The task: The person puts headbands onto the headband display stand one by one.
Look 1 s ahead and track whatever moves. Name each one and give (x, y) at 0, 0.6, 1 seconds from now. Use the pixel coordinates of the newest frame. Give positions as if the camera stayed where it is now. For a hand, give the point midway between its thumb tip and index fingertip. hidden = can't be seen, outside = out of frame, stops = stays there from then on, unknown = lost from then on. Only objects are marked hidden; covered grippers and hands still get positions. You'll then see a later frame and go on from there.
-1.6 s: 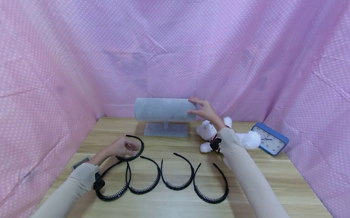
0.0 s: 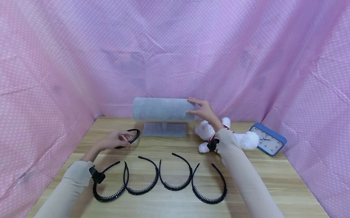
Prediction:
black toothed headband: (132, 139) (116, 132) (115, 125)
left hand: (129, 141) (115, 127) (113, 118)

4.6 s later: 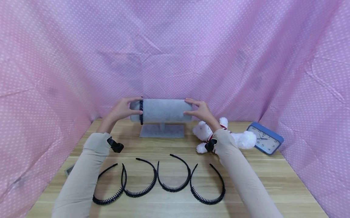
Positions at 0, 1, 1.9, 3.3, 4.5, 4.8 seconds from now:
black toothed headband: (141, 111) (153, 111) (160, 111) (177, 111) (180, 111) (180, 111)
left hand: (140, 106) (154, 109) (160, 108) (178, 107) (178, 109) (168, 116)

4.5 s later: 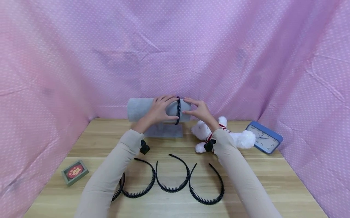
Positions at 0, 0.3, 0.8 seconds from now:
left hand: (177, 108) (166, 116) (137, 144)

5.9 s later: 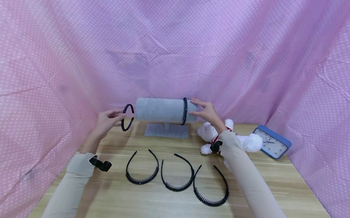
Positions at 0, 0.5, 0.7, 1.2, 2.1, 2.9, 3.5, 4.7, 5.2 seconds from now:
black toothed headband: (124, 116) (133, 111) (135, 110) (137, 109) (138, 109) (140, 109) (137, 109) (139, 109) (141, 109)
left hand: (121, 114) (131, 107) (133, 106) (135, 106) (135, 109) (138, 108) stops

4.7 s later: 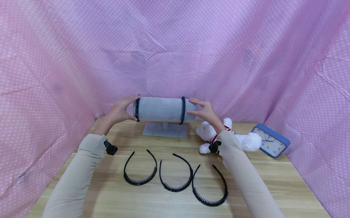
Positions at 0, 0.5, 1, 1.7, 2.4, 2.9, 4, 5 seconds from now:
black toothed headband: (137, 109) (138, 109) (144, 109) (154, 109) (160, 109) (165, 109) stops
left hand: (135, 108) (137, 109) (143, 109) (152, 110) (158, 110) (164, 110) (164, 106) (165, 109)

